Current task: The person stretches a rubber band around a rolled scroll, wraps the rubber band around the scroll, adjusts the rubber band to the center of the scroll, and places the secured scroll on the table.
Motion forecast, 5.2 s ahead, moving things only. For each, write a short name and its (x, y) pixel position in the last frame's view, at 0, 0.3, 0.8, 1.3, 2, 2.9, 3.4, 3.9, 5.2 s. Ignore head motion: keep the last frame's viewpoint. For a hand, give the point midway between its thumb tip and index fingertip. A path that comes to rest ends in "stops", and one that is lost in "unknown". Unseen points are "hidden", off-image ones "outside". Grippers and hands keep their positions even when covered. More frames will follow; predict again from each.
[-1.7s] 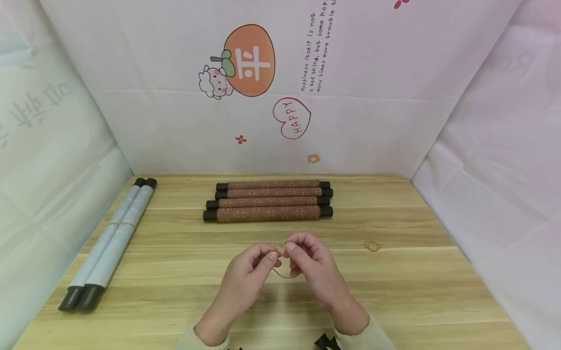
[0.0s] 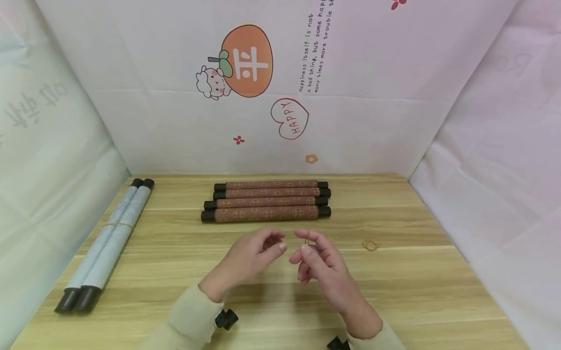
brown patterned scroll: (266, 210) (266, 210) (266, 210) (266, 210) (267, 210) (262, 221) (261, 222) stops
left hand: (291, 241) (283, 225) (278, 212) (273, 210) (269, 211) (265, 222) (267, 224) (277, 223) (284, 224)

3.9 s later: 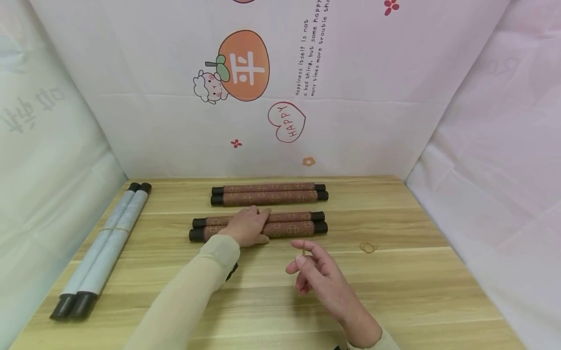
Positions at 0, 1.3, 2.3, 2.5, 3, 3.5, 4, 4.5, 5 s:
brown patterned scroll: (259, 226) (256, 228) (253, 231) (247, 232) (235, 240) (227, 251) (223, 256) (232, 261) (232, 265)
tan rubber band: (303, 253) (303, 252) (304, 253) (305, 253) (306, 256) (310, 256) (319, 254) (310, 259) (311, 263)
left hand: (275, 226) (282, 226) (279, 230) (274, 231) (265, 239) (258, 246) (260, 256) (268, 263) (267, 268)
right hand: (301, 250) (300, 251) (301, 251) (301, 250) (305, 250) (306, 257) (315, 250) (307, 259) (304, 265)

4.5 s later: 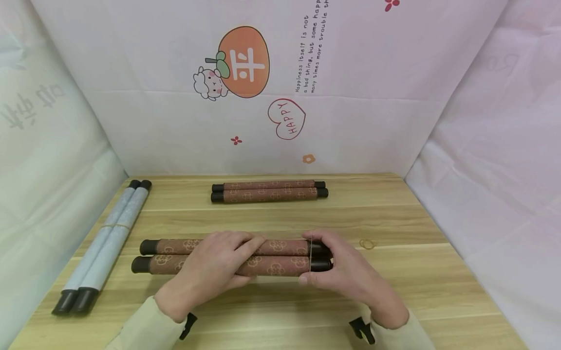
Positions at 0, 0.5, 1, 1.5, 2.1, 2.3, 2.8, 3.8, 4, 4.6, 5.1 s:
brown patterned scroll: (232, 257) (233, 261) (234, 262) (234, 264) (233, 268) (234, 269) (233, 273) (233, 266) (233, 270) (232, 266) (232, 262)
tan rubber band: (310, 255) (311, 259) (310, 259) (309, 261) (306, 271) (306, 275) (303, 279) (292, 260) (291, 263) (292, 255) (293, 258)
left hand: (268, 259) (267, 264) (278, 267) (287, 265) (292, 269) (291, 275) (283, 278) (278, 258) (281, 260) (280, 257) (285, 254)
right hand: (307, 255) (304, 261) (304, 261) (303, 262) (304, 270) (307, 274) (310, 277) (296, 286) (291, 288) (303, 284) (301, 302)

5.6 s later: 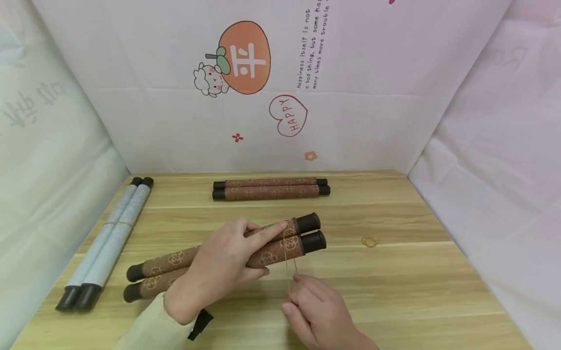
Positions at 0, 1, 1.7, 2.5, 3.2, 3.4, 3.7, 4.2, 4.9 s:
brown patterned scroll: (228, 257) (217, 248) (231, 246) (230, 256) (218, 266) (214, 266) (211, 267) stops
tan rubber band: (288, 258) (275, 231) (289, 245) (292, 265) (312, 276) (307, 263) (296, 262) stops
left hand: (283, 250) (263, 228) (268, 238) (267, 257) (267, 265) (268, 265) (270, 262) (273, 259) (278, 264)
right hand: (294, 306) (332, 328) (342, 265) (324, 238) (312, 242) (303, 247) (294, 250) stops

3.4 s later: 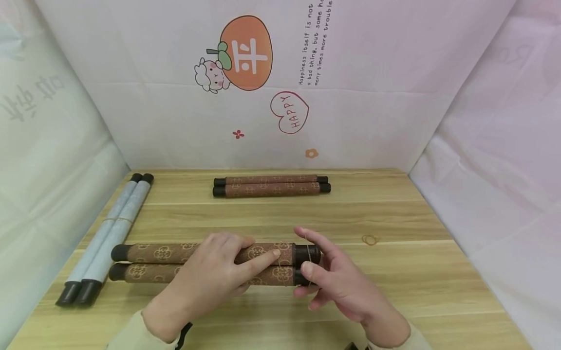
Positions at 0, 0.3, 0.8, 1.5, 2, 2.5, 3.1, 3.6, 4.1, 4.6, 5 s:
brown patterned scroll: (216, 263) (213, 265) (212, 264) (212, 267) (214, 269) (213, 269) (222, 268) (228, 268) (232, 270) (237, 269) (247, 264)
tan rubber band: (309, 262) (297, 260) (297, 264) (296, 260) (291, 260) (289, 259) hidden hidden hidden hidden hidden
left hand: (270, 263) (272, 259) (275, 257) (279, 262) (276, 267) (270, 267) (271, 264) (276, 264) (282, 261) (285, 261) (269, 259)
right hand: (304, 245) (296, 248) (293, 246) (294, 250) (299, 244) (294, 256) (299, 256) (302, 257) (296, 257) (297, 261) (304, 257)

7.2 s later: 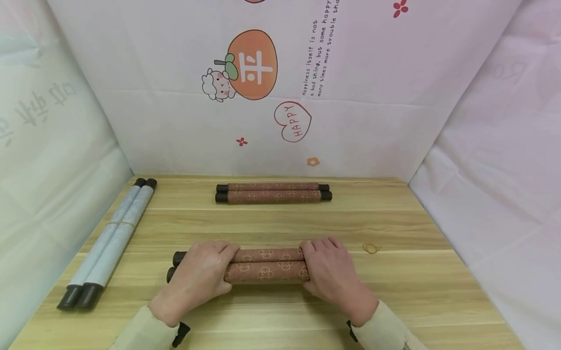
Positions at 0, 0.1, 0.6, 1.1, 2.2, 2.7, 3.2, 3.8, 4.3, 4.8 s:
right hand: (310, 266) (310, 267) (302, 268) (299, 266) (312, 265) (304, 267) (297, 270) (288, 276) (305, 265) (308, 269)

